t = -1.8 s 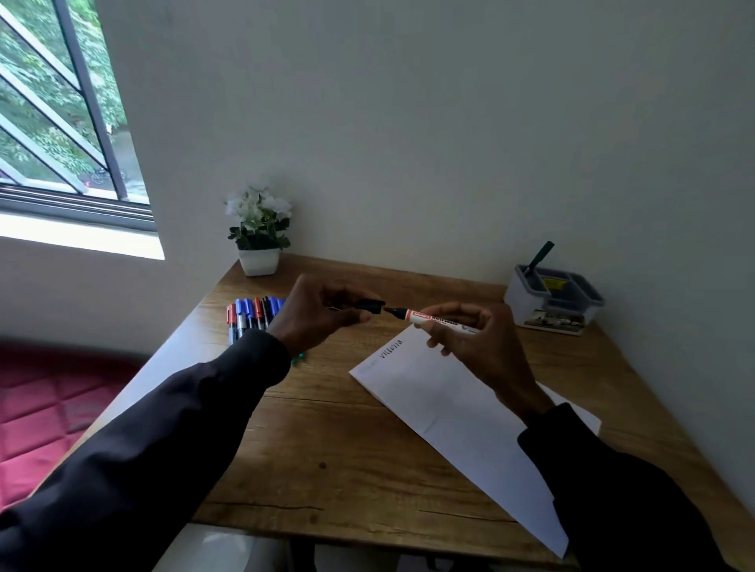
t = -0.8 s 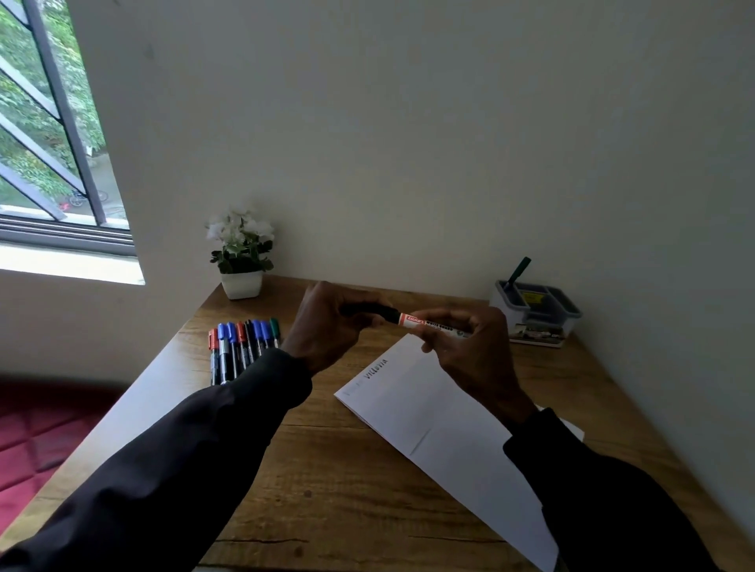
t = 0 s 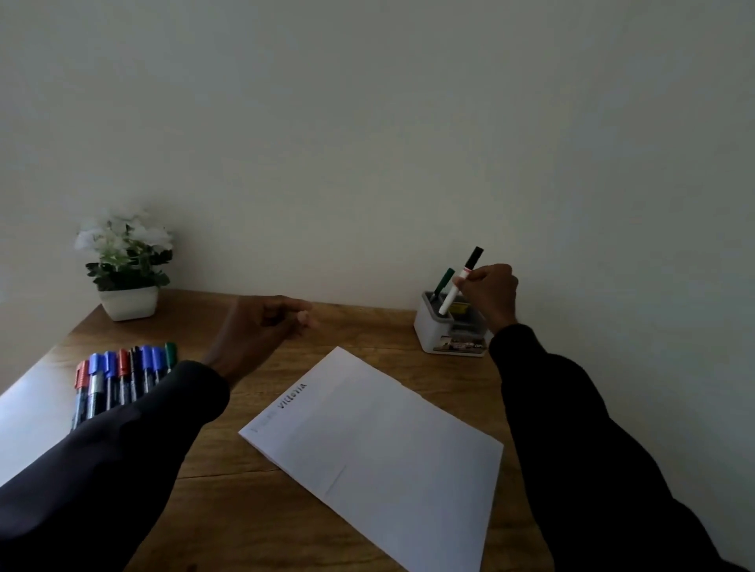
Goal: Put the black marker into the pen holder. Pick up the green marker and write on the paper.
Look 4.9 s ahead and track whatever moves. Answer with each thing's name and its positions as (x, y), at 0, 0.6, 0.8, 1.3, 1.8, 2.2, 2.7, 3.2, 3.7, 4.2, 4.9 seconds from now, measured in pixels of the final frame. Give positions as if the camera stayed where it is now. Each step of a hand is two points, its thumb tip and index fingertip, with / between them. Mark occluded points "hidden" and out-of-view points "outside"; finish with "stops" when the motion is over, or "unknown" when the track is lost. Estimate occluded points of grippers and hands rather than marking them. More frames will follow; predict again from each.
white-barrelled black marker: (457, 289) (438, 299) stops
black marker cap: (474, 257) (450, 277) (442, 283) stops
green marker: (172, 367) (172, 367) (172, 367) (172, 367) (172, 367) (184, 378) (239, 360) (315, 333) (343, 334) (363, 348) (353, 365)
green marker cap: (171, 354) (171, 354) (171, 354) (171, 354) (171, 354) (173, 357) (197, 357) (276, 336) (293, 343) (276, 357) (270, 338)
left hand: (306, 318)/(312, 309) (289, 325)/(294, 310) (283, 327)/(290, 311) (208, 334)/(214, 321) (110, 361)/(120, 349) (122, 365)/(131, 353) (174, 351)/(180, 328) (260, 346)/(270, 336) (276, 345)/(282, 345) (273, 354)/(270, 354) (270, 340)/(272, 334)
right hand: (454, 280)/(462, 284) (430, 291)/(446, 297) (442, 286)/(454, 288) (329, 323)/(330, 322) (191, 366)/(190, 360) (193, 382)/(184, 379) (242, 360)/(239, 357) (305, 316)/(290, 331) (315, 324)/(291, 342) (339, 342)/(323, 351) (326, 364)/(316, 365)

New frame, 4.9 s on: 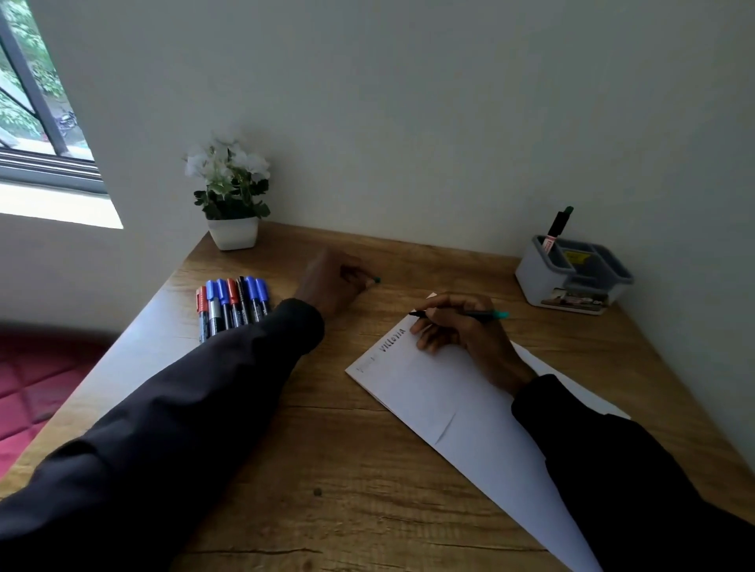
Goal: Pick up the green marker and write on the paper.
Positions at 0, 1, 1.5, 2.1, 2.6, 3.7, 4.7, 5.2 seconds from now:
left hand: (370, 279)/(372, 273) (391, 329)/(398, 319) (390, 327)/(399, 316) (390, 326)/(399, 318) (389, 325)/(398, 314) (390, 325)/(398, 314) (389, 327)/(406, 322) (391, 325)/(399, 317)

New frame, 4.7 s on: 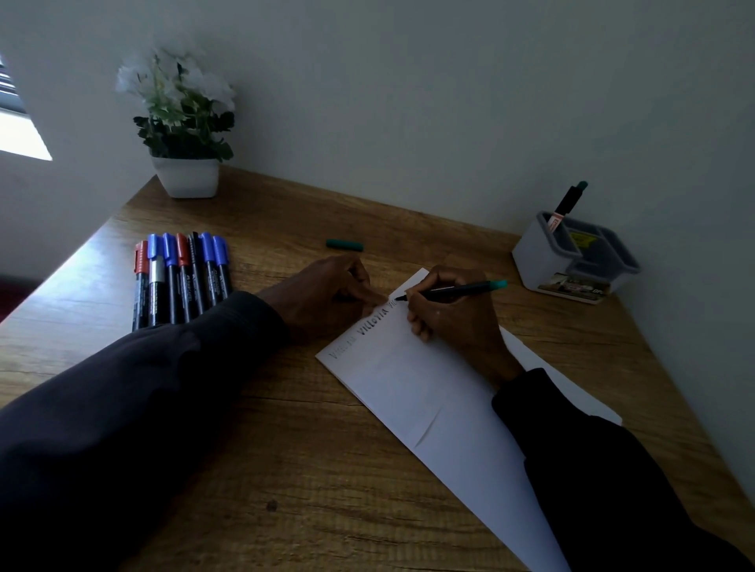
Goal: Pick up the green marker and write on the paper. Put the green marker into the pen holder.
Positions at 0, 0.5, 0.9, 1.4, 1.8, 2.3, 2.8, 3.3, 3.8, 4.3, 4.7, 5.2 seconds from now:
green marker: (452, 290) (452, 288) (456, 287) (455, 287) (458, 286) (459, 285) (463, 283) (465, 283) (474, 274) (480, 261) (498, 287) (466, 286)
green marker cap: (344, 245) (344, 245) (344, 245) (344, 245) (344, 245) (344, 245) (344, 245) (344, 245) (344, 245) (351, 247) (353, 262) (371, 256)
left hand: (371, 306)/(392, 302) (374, 305)/(384, 297) (373, 304)/(387, 301) (373, 304)/(390, 304) (368, 305)/(395, 300) (371, 305)/(395, 301) (371, 305)/(394, 297) (372, 302)/(393, 299) (372, 304)/(396, 300) (350, 259)/(354, 240) (341, 257)/(347, 256) (353, 256)/(369, 245)
right hand: (409, 290)/(411, 300) (410, 289)/(411, 295) (413, 289)/(414, 296) (413, 288)/(414, 298) (416, 288)/(418, 297) (415, 288)/(417, 298) (420, 285)/(421, 291) (422, 283)/(423, 290) (436, 270)/(426, 271) (481, 247)/(460, 249) (495, 287)/(484, 276) (478, 291)/(468, 276)

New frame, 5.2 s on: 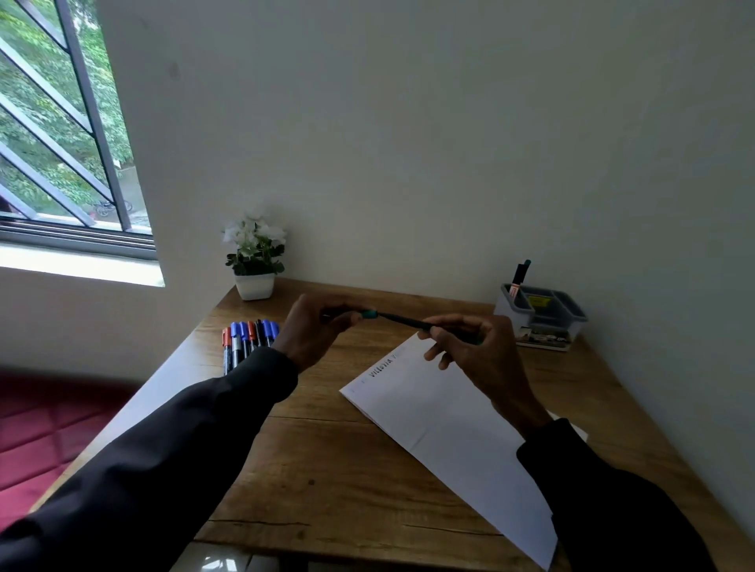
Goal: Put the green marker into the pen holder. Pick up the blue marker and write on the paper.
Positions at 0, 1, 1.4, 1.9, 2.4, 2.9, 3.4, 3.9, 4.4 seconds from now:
green marker: (427, 327) (446, 322) (518, 278) (523, 290) (519, 290) stops
green marker cap: (367, 314) (418, 311) (532, 256) (531, 272) (526, 270) stops
blue marker: (277, 336) (277, 336) (277, 336) (277, 336) (277, 336) (277, 336) (277, 336) (278, 353) (322, 345)
blue marker cap: (275, 329) (275, 329) (275, 329) (275, 329) (275, 329) (275, 329) (275, 330) (275, 330) (297, 332)
left hand: (357, 316)/(367, 309) (413, 297)/(413, 305) (425, 274)/(427, 281) (423, 287)/(427, 291) (417, 288)/(419, 292) (385, 302)/(389, 303) (266, 329)/(270, 330) (235, 339)/(239, 338) (248, 336)/(253, 335)
right hand: (436, 330)/(429, 322) (424, 319)/(429, 312) (514, 276)/(519, 277) (514, 292)/(527, 294) (523, 285)/(529, 287) (448, 308)/(452, 309) (350, 338)/(352, 337) (278, 353)/(282, 360) (328, 346)/(330, 348)

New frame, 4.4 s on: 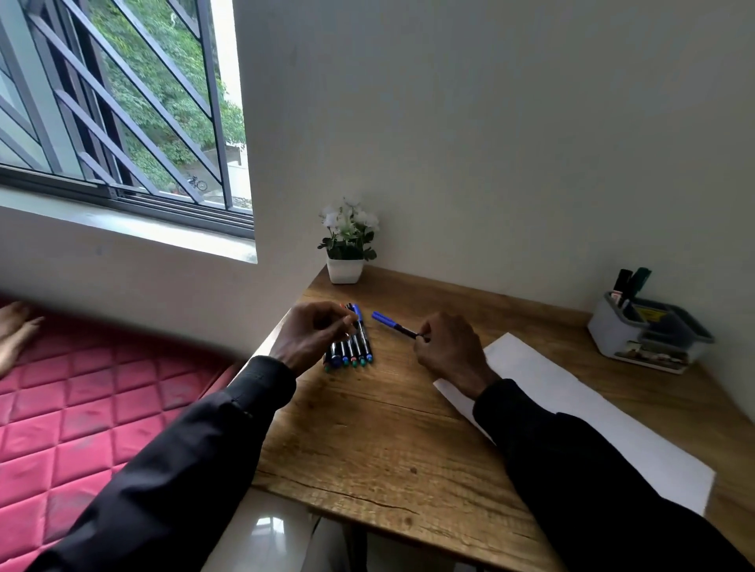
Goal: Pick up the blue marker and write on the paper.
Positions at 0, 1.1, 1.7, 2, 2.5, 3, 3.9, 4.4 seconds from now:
blue marker: (414, 336) (556, 326) (547, 330) (573, 326) (549, 320) (544, 332) (542, 338) (539, 340)
blue marker cap: (385, 320) (504, 323) (482, 325) (455, 329) (455, 337) (453, 331) hidden hidden
left hand: (353, 320)/(356, 318) (507, 326)/(512, 324) (478, 325)/(480, 328) (457, 327)/(455, 328) (462, 329)/(460, 329) (460, 316)/(456, 322) (477, 349)/(489, 344) (481, 349)/(491, 341)
right hand: (420, 338)/(421, 339) (529, 307)/(505, 322) (540, 318)/(505, 319) (552, 320)/(533, 319) (521, 323)/(520, 328) (515, 332)/(514, 339) (512, 338)/(516, 343) (508, 340)/(512, 345)

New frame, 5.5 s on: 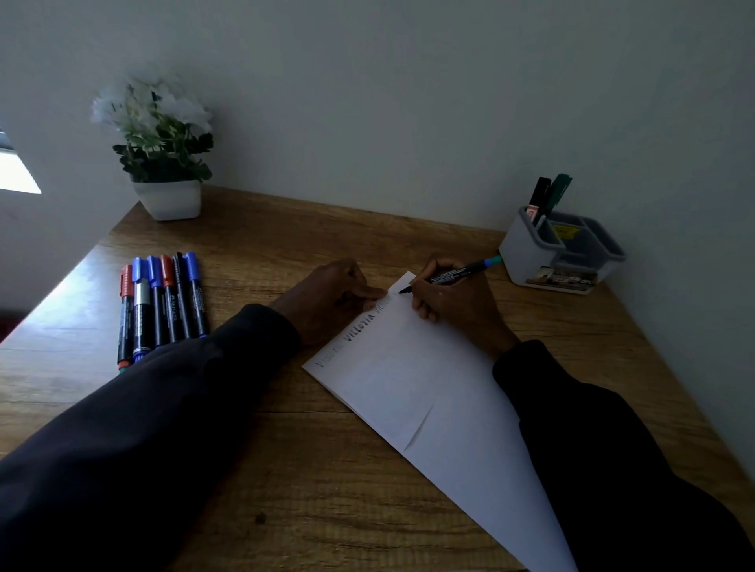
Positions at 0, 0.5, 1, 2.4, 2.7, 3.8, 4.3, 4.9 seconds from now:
blue marker: (451, 276) (449, 276) (450, 275) (455, 273) (454, 270) (461, 269) (453, 270) (467, 264)
right hand: (411, 279)/(418, 286) (410, 280)/(418, 285) (411, 278)/(420, 284) (415, 275)/(424, 283) (418, 272)/(423, 280) (422, 270)/(426, 276) (418, 271)/(421, 279) (432, 264)/(428, 270)

